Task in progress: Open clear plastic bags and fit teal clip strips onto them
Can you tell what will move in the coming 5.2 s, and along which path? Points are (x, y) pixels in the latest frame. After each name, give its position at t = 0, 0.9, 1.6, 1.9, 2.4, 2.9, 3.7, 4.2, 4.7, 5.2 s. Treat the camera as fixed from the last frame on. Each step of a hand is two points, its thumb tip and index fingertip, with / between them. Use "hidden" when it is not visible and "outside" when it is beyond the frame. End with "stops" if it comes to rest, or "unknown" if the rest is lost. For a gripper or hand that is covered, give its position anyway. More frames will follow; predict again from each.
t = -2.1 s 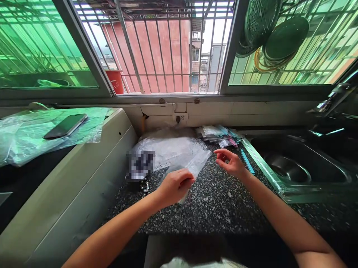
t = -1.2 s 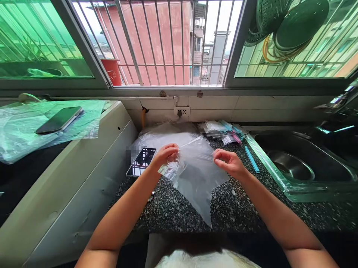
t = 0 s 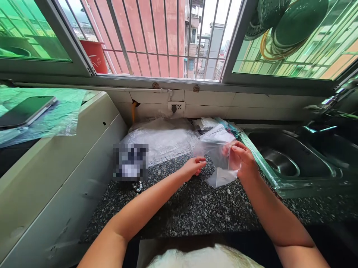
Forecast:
clear plastic bag: (216, 155) (203, 155) (178, 163) (179, 173) (178, 170) (178, 158) (177, 173) (172, 174) (187, 167) (186, 161)
left hand: (209, 161)/(206, 159) (185, 150)/(180, 153) (171, 175)/(167, 179) (167, 183)/(162, 187) (148, 159)/(144, 163) (139, 146)/(138, 150) (180, 167)/(178, 173) (175, 166)/(175, 173) (173, 173)/(172, 179) (180, 179)/(180, 185)
right hand: (231, 146)/(231, 150) (223, 145)/(224, 147) (198, 159)/(190, 159) (199, 159)/(201, 165) (217, 146)/(218, 150) (222, 139)/(223, 142) (190, 169)/(193, 172) (184, 177)/(185, 176) (181, 151)/(186, 153) (180, 142)/(175, 142)

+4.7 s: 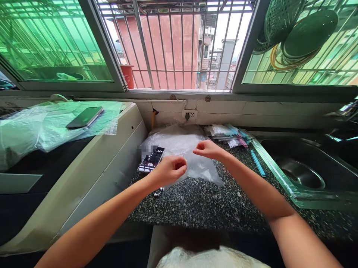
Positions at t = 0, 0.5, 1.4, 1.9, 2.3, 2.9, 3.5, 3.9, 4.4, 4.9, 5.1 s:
clear plastic bag: (199, 165) (197, 160) (194, 162) (192, 161) (189, 157) (192, 158) (184, 161) (183, 164) (188, 163) (192, 170) (192, 168)
left hand: (187, 167)/(185, 173) (193, 174)/(193, 179) (198, 174)/(188, 177) (196, 172)/(187, 177) (183, 170)/(181, 174) (177, 156)/(175, 163) (171, 154)/(163, 163) (170, 153)/(162, 163) (174, 155)/(172, 154) (195, 152)/(192, 155) (191, 151)/(188, 155)
right hand: (193, 151)/(197, 154) (192, 144)/(189, 144) (190, 143)/(187, 143) (189, 141)/(186, 142) (197, 141)/(194, 141) (204, 142)/(203, 141) (198, 155)/(197, 146) (197, 158)/(197, 152) (205, 149)/(207, 154) (203, 153)/(205, 151) (202, 159)/(204, 154)

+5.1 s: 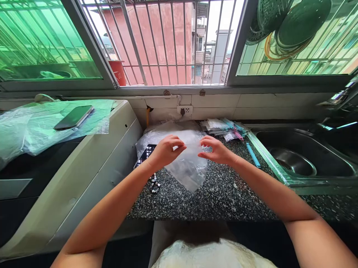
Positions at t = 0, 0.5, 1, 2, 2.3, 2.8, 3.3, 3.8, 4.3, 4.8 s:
clear plastic bag: (187, 164) (184, 168) (173, 175) (178, 198) (176, 205) (162, 202) (152, 192) (155, 182) (169, 169) (174, 167)
left hand: (186, 146)/(184, 151) (189, 147)/(188, 149) (175, 156)/(175, 160) (154, 187)/(158, 188) (151, 192)/(156, 192) (145, 180)/(150, 183) (143, 167)/(145, 170) (149, 159)/(150, 163) (166, 154)/(166, 159) (165, 150)/(163, 156)
right hand: (197, 154)/(199, 149) (193, 153)/(196, 155) (197, 159)/(200, 164) (183, 164)/(186, 166) (178, 168)/(185, 170) (182, 156)/(184, 157) (182, 174)/(184, 174) (193, 170)/(193, 168) (186, 161)/(189, 166) (198, 164)/(200, 163)

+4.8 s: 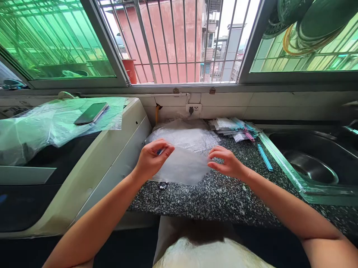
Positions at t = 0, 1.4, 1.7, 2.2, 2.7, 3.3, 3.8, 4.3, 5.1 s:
clear plastic bag: (183, 165) (199, 175) (203, 172) (207, 171) (202, 170) (201, 172) (201, 172) (204, 169) (205, 171)
left hand: (175, 148)/(173, 154) (195, 163)/(197, 166) (199, 160)/(200, 164) (203, 158)/(203, 159) (198, 158)/(199, 161) stops
right hand: (206, 164)/(208, 163) (209, 164)/(212, 168) (211, 162)/(212, 159) (214, 153)/(215, 158) (210, 152)/(212, 157) (207, 156)/(209, 159) (208, 155)/(210, 158) (212, 151)/(214, 155) (207, 154)/(211, 158)

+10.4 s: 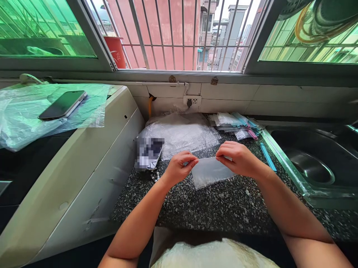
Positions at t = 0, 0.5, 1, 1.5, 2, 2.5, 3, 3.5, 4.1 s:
left hand: (198, 160)/(199, 164) (199, 161)/(200, 165) (200, 162)/(201, 166) (199, 160)/(199, 164) (199, 161)/(200, 165) (203, 165)/(200, 168) stops
right hand: (217, 156)/(219, 161) (212, 161)/(214, 162) (210, 160)/(213, 165) (214, 158)/(217, 162) (209, 161)/(211, 164) (215, 155)/(217, 159) (216, 156)/(217, 158) (212, 157)/(214, 162) (220, 148)/(221, 153)

